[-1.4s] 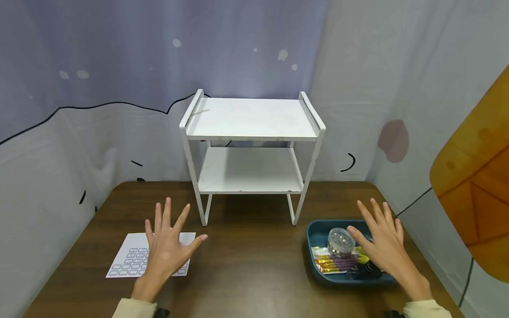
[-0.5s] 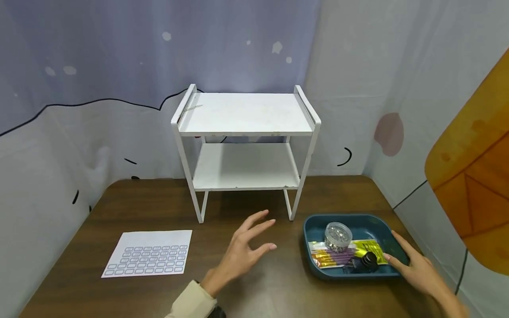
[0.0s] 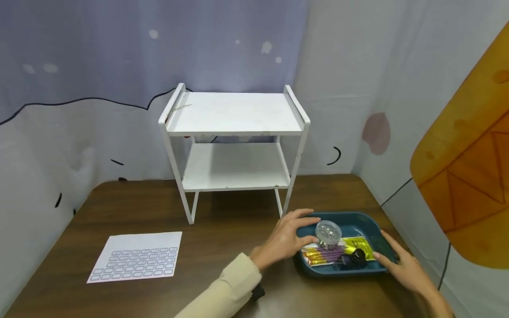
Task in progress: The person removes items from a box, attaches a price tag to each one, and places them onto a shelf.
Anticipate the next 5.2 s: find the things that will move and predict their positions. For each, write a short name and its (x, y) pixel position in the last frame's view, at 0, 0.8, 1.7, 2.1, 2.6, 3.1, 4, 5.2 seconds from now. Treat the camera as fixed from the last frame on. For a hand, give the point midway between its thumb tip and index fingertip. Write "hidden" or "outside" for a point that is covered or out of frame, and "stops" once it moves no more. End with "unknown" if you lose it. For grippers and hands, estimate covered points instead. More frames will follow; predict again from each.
small clear round jar of metal pins: (328, 234) (330, 234) (332, 235) (332, 235) (332, 234) (332, 227) (272, 233) (236, 251)
left hand: (315, 228) (330, 230) (334, 234) (334, 237) (334, 235) (334, 230) (277, 239) (239, 255)

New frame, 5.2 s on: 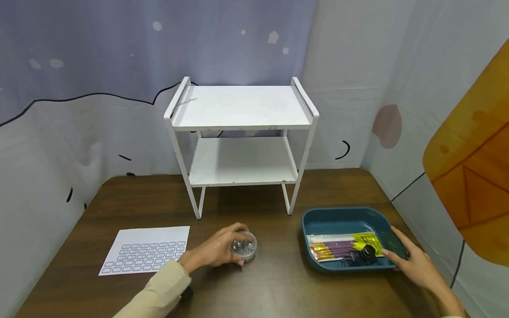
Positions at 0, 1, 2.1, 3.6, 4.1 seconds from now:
left hand: (247, 250) (203, 235) (135, 241) (115, 224) (119, 243)
right hand: (381, 235) (384, 206) (164, 275) unknown

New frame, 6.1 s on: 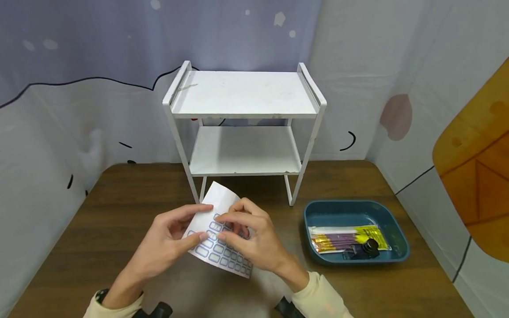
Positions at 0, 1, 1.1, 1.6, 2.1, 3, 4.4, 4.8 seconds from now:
white sheet of blue-bordered labels: (220, 233) (222, 235) (222, 236) (222, 239) (222, 233) (229, 242) (224, 246) (225, 247)
left hand: (210, 220) (211, 215) (212, 216) (216, 216) (217, 215) (224, 216) (220, 214) (217, 209)
right hand: (216, 228) (217, 220) (217, 221) (218, 226) (220, 222) (222, 223) (223, 224) (223, 218)

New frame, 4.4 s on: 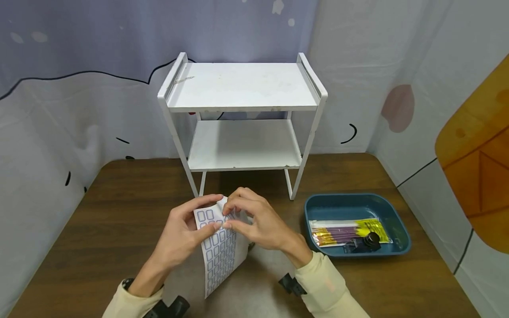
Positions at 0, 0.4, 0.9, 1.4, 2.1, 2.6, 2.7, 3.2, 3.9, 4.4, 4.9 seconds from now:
white sheet of blue-bordered labels: (224, 242) (225, 243) (226, 247) (227, 239) (226, 242) (226, 246) (226, 246) (228, 248) (228, 246) (224, 242) (190, 230)
small blue-bordered price sticker: hidden hidden hidden hidden hidden hidden hidden hidden (225, 217) (225, 223) (236, 219)
left hand: (219, 210) (216, 205) (217, 203) (216, 204) (219, 206) (218, 203) (219, 204) (218, 203) (217, 203) (210, 201) (166, 197)
right hand: (222, 220) (222, 214) (225, 213) (224, 215) (223, 218) (226, 219) (226, 219) (227, 217) (227, 218) (224, 227) (234, 219)

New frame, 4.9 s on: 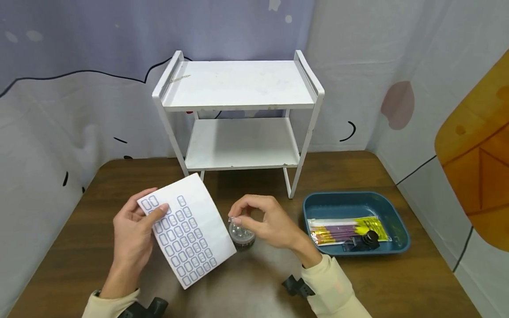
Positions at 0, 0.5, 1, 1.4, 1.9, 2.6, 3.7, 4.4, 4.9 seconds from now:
small clear round jar of metal pins: (242, 233) (242, 233) (242, 233) (242, 233) (242, 233) (243, 230) (243, 227) (243, 220) (243, 221)
white sheet of blue-bordered labels: (186, 230) (153, 231) (153, 244) (150, 247) stops
small blue-bordered price sticker: (233, 219) (246, 220) (254, 224) (258, 223) (265, 221) (265, 225) (262, 229) (255, 230) (253, 230)
left hand: (163, 197) (122, 217) (117, 237) (129, 229) (236, 233) (245, 232) (247, 228) (247, 220) (247, 221)
right hand: (231, 218) (243, 219) (249, 224) (252, 225) (259, 221) (260, 221) (259, 229) (256, 227) (254, 227)

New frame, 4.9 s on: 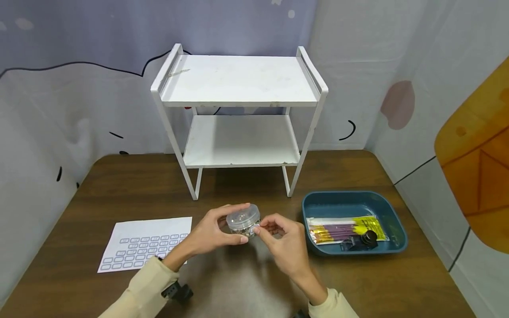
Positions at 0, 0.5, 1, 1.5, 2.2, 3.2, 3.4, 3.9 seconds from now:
small clear round jar of metal pins: (243, 220) (242, 220) (243, 219) (241, 225) (241, 220) (240, 222) (239, 221) (234, 192)
small blue-bordered price sticker: (252, 230) (251, 230) (253, 229) (249, 237) (250, 226) (246, 229) (246, 229) (239, 204)
left hand: (246, 220) (245, 219) (246, 219) (244, 226) (245, 216) (243, 218) (243, 218) (237, 192)
right hand: (253, 226) (252, 226) (252, 228) (254, 230) (257, 220) (304, 143) stops

